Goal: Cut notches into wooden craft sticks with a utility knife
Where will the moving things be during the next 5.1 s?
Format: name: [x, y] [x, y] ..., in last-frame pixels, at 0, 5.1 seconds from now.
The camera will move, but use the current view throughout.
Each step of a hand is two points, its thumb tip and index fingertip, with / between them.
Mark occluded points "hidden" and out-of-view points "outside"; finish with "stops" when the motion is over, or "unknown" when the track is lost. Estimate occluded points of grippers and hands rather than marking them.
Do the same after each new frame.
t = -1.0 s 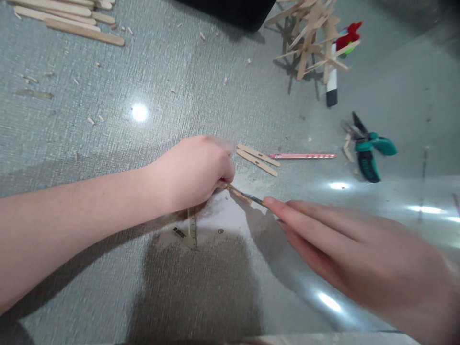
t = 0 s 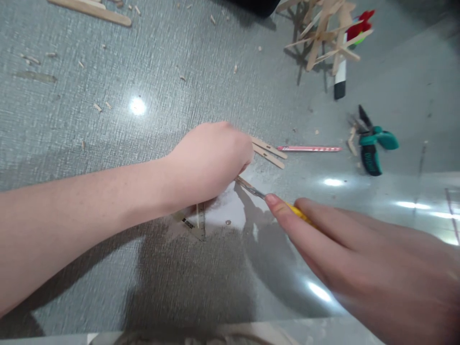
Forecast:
right hand: [325, 239]/[274, 209] [303, 238]/[275, 205]

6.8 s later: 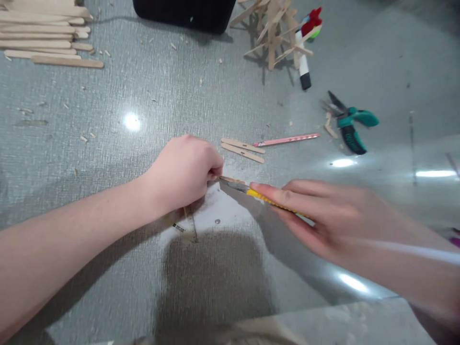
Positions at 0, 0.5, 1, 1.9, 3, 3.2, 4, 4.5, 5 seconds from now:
yellow utility knife: [270, 199] [298, 213] [320, 209] [273, 187] [274, 190] [272, 189] [322, 180] [305, 177] [291, 172]
wooden craft stick: [229, 180] [228, 180] [229, 182] [264, 191] [251, 197] [249, 197] [254, 204] [253, 192] [245, 186]
left hand: [203, 172]/[209, 185] [202, 172]/[211, 186] [208, 172]/[217, 183] [249, 210]/[256, 202] [246, 215]/[250, 200] [246, 212]/[249, 200] [249, 224]/[249, 206] [237, 205]/[251, 201] [226, 194]/[234, 189]
right hand: [282, 209]/[254, 194] [306, 234]/[274, 198] [316, 225]/[342, 183] [257, 199]/[247, 198] [254, 201]/[250, 203] [252, 201]/[248, 202] [256, 208]/[275, 204] [257, 196]/[267, 200] [254, 194]/[258, 197]

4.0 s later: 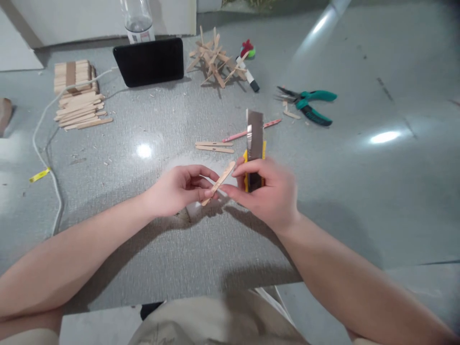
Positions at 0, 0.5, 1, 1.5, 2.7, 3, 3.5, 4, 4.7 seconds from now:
yellow utility knife: [254, 155] [248, 157] [243, 156] [242, 178] [286, 179] [250, 173] [230, 157] [226, 162] [220, 167]
wooden craft stick: [219, 183] [220, 176] [217, 174] [205, 172] [198, 181] [194, 174] [193, 171] [192, 169] [195, 172]
left hand: [217, 196]/[218, 186] [210, 187]/[223, 183] [203, 182]/[212, 179] [189, 172]/[197, 173] [182, 166]/[193, 175] [181, 164]/[187, 171] [183, 163]/[186, 172] [183, 161]/[185, 173] [182, 178]/[188, 174]
right hand: [220, 185]/[234, 180] [223, 178]/[230, 179] [224, 178]/[227, 180] [243, 181]/[234, 169] [251, 176]/[240, 162] [213, 165]/[206, 156] [207, 163]/[197, 155] [208, 165]/[199, 162] [206, 169]/[196, 166]

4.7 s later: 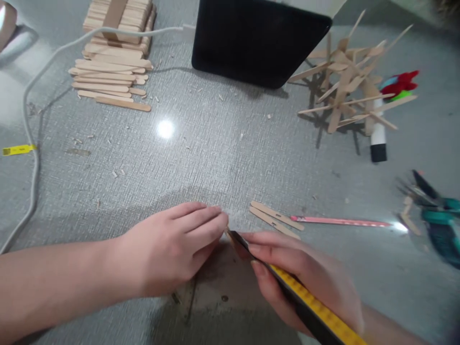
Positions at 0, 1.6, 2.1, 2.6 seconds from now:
yellow utility knife: [298, 297] [279, 301] [287, 302] hidden
right hand: [259, 256]/[248, 253] [251, 265]/[245, 268] [259, 267]/[245, 258] unknown

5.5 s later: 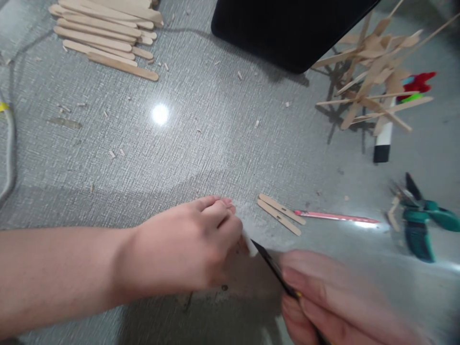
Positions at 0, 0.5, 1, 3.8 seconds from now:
yellow utility knife: [293, 292] [298, 300] [303, 311] [309, 322]

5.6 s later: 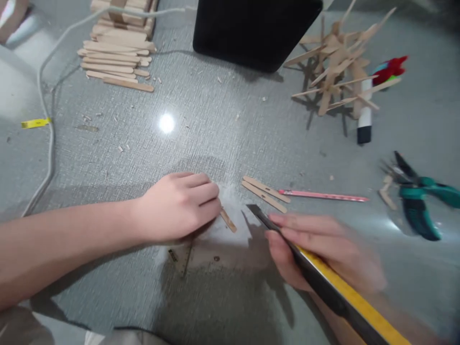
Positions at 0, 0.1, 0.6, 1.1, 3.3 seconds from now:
yellow utility knife: [327, 283] [337, 290] [391, 301] [429, 306] hidden
wooden craft stick: [225, 217] [224, 222] [230, 225] [216, 230] [226, 217]
left hand: [216, 207]/[213, 207] [217, 209]/[214, 209] [215, 224]/[217, 224] [234, 231]/[220, 215] [222, 199]/[212, 207]
right hand: [268, 229]/[276, 238] [268, 229]/[278, 239] [280, 223]/[302, 232] [298, 217]/[320, 226] unknown

